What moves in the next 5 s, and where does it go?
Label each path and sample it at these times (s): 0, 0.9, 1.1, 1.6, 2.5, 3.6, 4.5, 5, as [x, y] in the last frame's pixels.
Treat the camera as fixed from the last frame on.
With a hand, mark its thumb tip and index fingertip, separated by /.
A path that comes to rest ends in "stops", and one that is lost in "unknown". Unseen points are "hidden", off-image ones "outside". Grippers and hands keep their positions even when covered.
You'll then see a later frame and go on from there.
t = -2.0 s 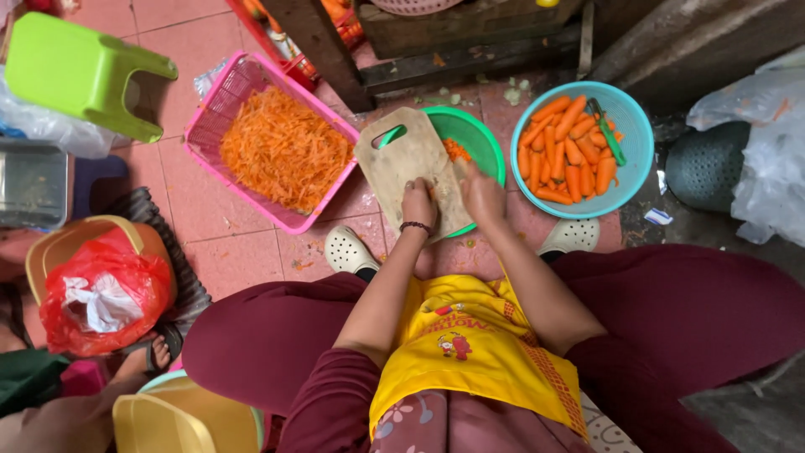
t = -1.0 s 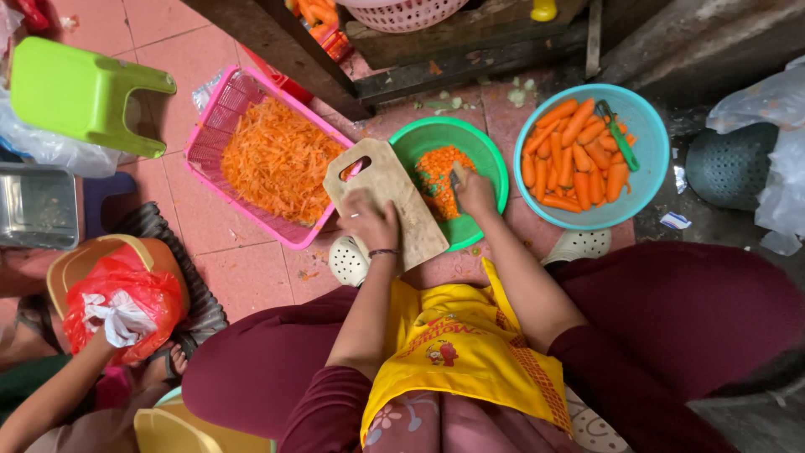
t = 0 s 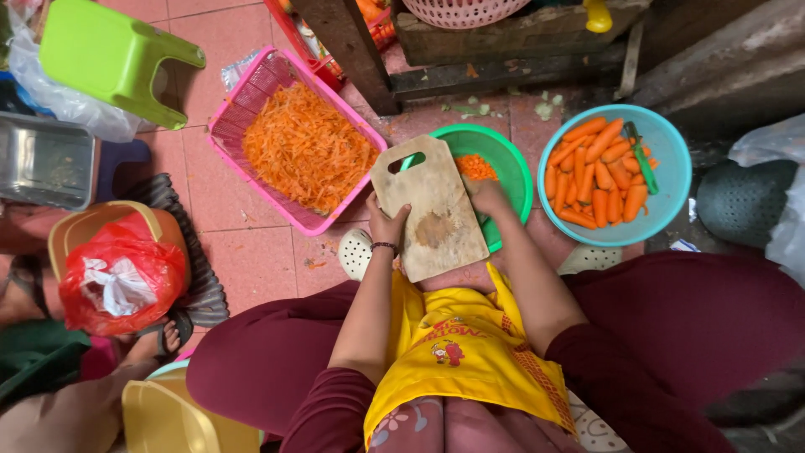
wooden cutting board: [429, 208] [412, 204] [405, 208] [409, 207] [435, 198] [418, 207] [453, 203] [453, 203]
kitchen knife: hidden [505, 194] [462, 200] hidden hidden hidden [477, 201] [476, 209]
left hand: [409, 204]/[377, 188] [393, 198]/[370, 190] [384, 203]/[363, 194] [377, 198]/[367, 195] [400, 196]/[387, 188] [384, 205]/[377, 197] [465, 215]/[458, 203] [456, 219]/[458, 210]
right hand: [476, 195]/[473, 196] [504, 192]/[512, 185] [465, 204]/[469, 196] [447, 200]/[445, 198] [472, 199]/[471, 188] [452, 200]/[454, 187] [480, 216]/[488, 203] [483, 220]/[488, 208]

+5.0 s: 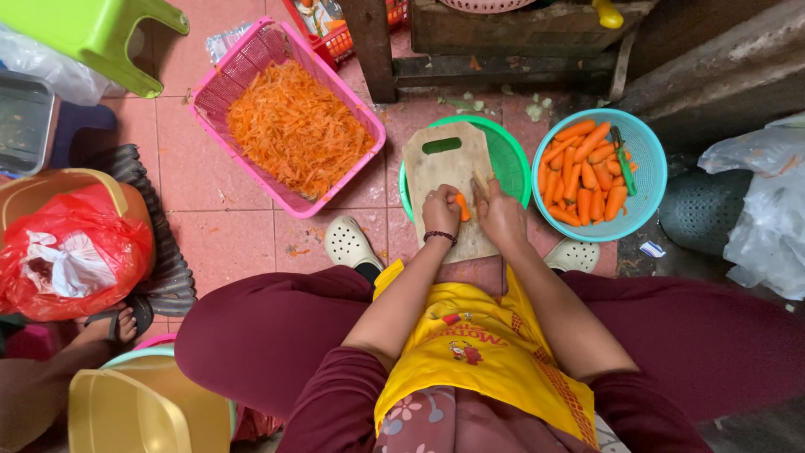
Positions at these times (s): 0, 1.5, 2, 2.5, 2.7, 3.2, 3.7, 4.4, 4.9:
kitchen knife: [477, 193] [462, 185] [468, 192] [465, 194] [463, 195] [463, 199] [456, 197] [492, 191] [473, 199]
left hand: [453, 204]/[456, 196] [462, 200]/[458, 191] [462, 199]/[457, 189] [457, 205]/[452, 196] [456, 208]/[453, 199] [452, 207]/[453, 198] [449, 204]/[452, 201] [460, 211]/[468, 207] [458, 212]/[458, 195]
right hand: [483, 205]/[488, 193] [471, 197]/[473, 191] [471, 203]/[475, 197] [470, 207]/[475, 200] [470, 208]/[472, 200] [468, 211]/[471, 203] [463, 208]/[465, 198] [497, 197]/[508, 192] [478, 212]/[480, 202]

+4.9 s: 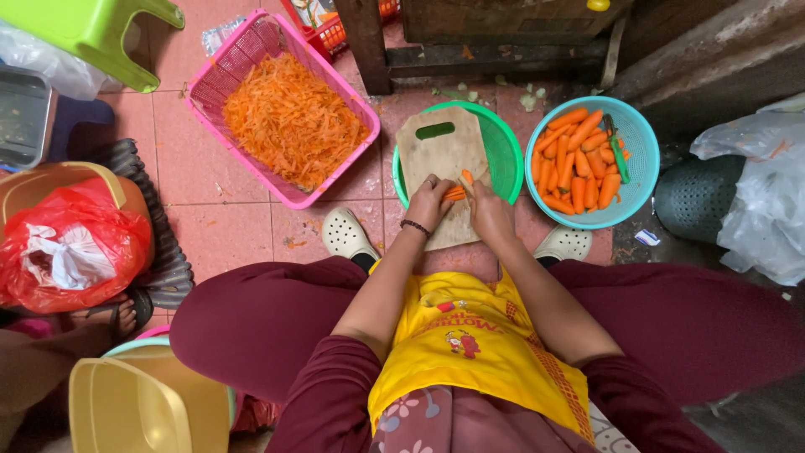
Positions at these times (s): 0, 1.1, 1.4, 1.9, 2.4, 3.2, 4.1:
kitchen knife: [467, 189] [456, 185] [454, 184] [450, 191] [445, 194] [494, 184] [463, 177]
carrot piece: [454, 194] [449, 194] [449, 193] [446, 199] [464, 186] [455, 167] [459, 188]
left hand: [452, 203]/[452, 186] [448, 200]/[447, 192] [450, 195]/[447, 191] [445, 203]/[442, 200] [443, 199]/[439, 199] [468, 177]/[465, 173] [451, 187]/[449, 182]
right hand: [472, 202]/[474, 191] [464, 197]/[467, 189] [460, 199]/[462, 189] [458, 204]/[461, 196] [451, 209]/[454, 192] [500, 183]/[509, 178] [473, 187]/[472, 170]

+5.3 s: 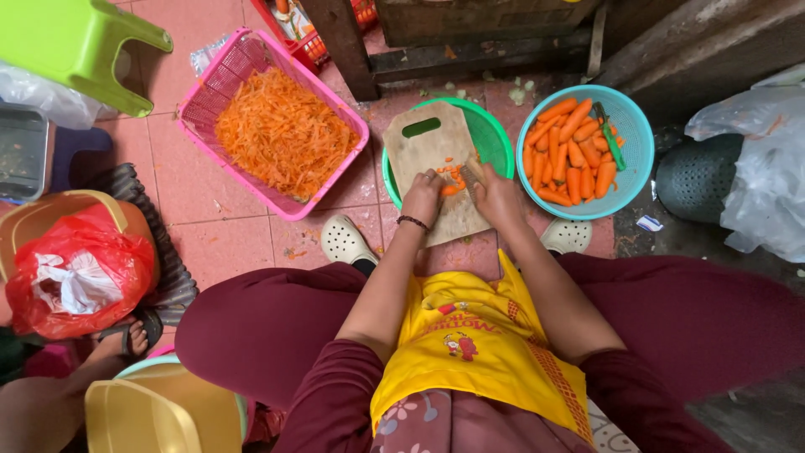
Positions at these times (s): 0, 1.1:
kitchen knife: [469, 180] [446, 182]
right hand: [476, 187]/[481, 179] [457, 195]/[458, 184]

